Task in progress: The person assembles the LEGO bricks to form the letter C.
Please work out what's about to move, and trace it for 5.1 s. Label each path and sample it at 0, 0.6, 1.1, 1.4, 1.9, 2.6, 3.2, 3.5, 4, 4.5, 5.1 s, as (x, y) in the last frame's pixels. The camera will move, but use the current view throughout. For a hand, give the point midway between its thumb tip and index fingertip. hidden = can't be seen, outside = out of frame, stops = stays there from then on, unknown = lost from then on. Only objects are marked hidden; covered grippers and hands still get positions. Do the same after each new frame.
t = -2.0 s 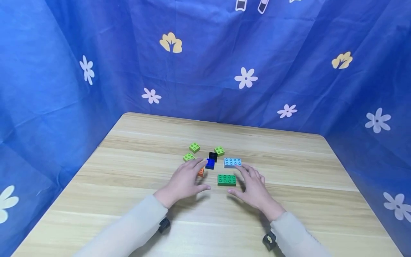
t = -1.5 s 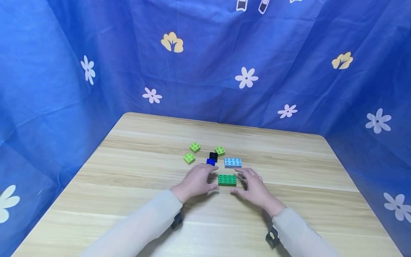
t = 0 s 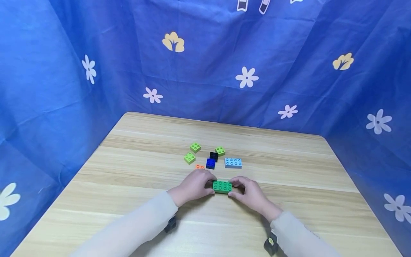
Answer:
dark green 2x4 brick: (222, 187) (214, 194) (211, 196) stops
dark blue 2x2 brick: (211, 163) (211, 163) (211, 163) (211, 163) (211, 163) (211, 163) (211, 163) (211, 163) (210, 163) (213, 164) (219, 177)
left hand: (205, 187) (196, 195) (193, 198) stops
right hand: (218, 189) (210, 196) (207, 199) (207, 200) (207, 201) (210, 180) (204, 165) (202, 164) (202, 163) (204, 166) (210, 178)

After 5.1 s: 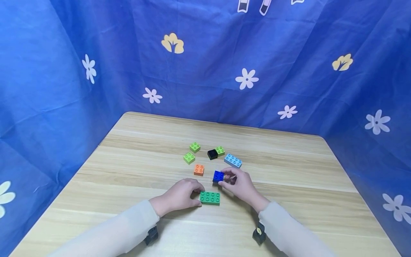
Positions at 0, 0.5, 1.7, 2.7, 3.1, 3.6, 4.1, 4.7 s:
dark blue 2x2 brick: (218, 177) (221, 187) (221, 197) stops
orange 2x2 brick: (199, 170) (199, 170) (199, 170) (199, 170) (199, 170) (199, 172) (200, 175) (202, 191)
left hand: (192, 199) (192, 199) (192, 199) (182, 174) (187, 171) (187, 172) (187, 177) (188, 193)
right hand: (210, 179) (212, 189) (211, 200) stops

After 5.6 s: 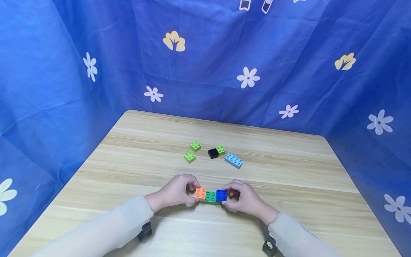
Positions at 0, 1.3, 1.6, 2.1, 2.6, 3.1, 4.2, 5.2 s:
lime green 2x2 brick: (190, 156) (190, 156) (190, 156) (190, 156) (190, 156) (190, 156) (196, 173) (201, 190)
left hand: (187, 197) (187, 196) (181, 189) (172, 164) (177, 155) (179, 157) (184, 175) (189, 193)
right hand: (211, 199) (192, 197) stops

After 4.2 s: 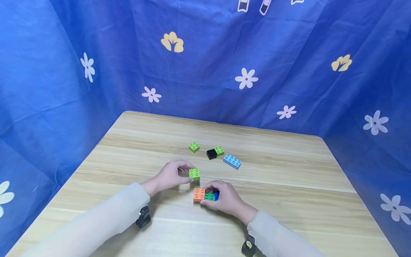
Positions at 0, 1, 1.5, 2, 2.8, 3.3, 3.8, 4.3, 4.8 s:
lime green 2x2 brick: (195, 173) (199, 190) (200, 190) (201, 190) (201, 194) stops
left hand: (183, 175) (187, 193) (188, 194) (188, 195) (186, 194) (181, 166) (179, 151) (182, 148) (183, 149)

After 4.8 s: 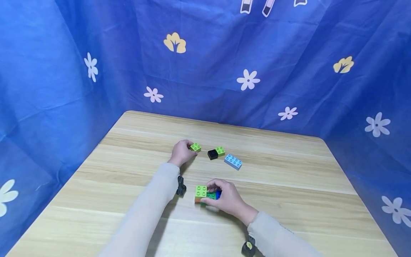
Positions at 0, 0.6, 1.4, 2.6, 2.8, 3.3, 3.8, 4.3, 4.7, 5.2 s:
lime green 2x2 brick: (195, 148) (195, 154) (200, 184) (203, 189) stops
left hand: (184, 149) (183, 155) (188, 185) (189, 192) (189, 192) (189, 192) (189, 192) (186, 182) (191, 163) (196, 155)

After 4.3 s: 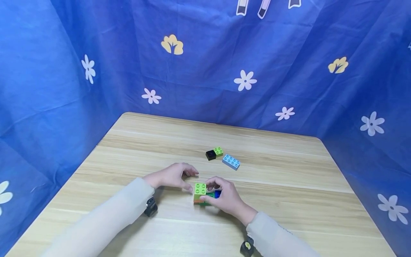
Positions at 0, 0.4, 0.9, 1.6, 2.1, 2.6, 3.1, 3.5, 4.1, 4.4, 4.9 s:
black 2x2 brick: (211, 155) (211, 155) (211, 155) (211, 154) (208, 156) (202, 159) (201, 174) (200, 184) stops
left hand: (184, 183) (189, 164) (194, 156) (199, 156) (195, 157) (189, 159) (188, 174) (187, 184) (188, 188) stops

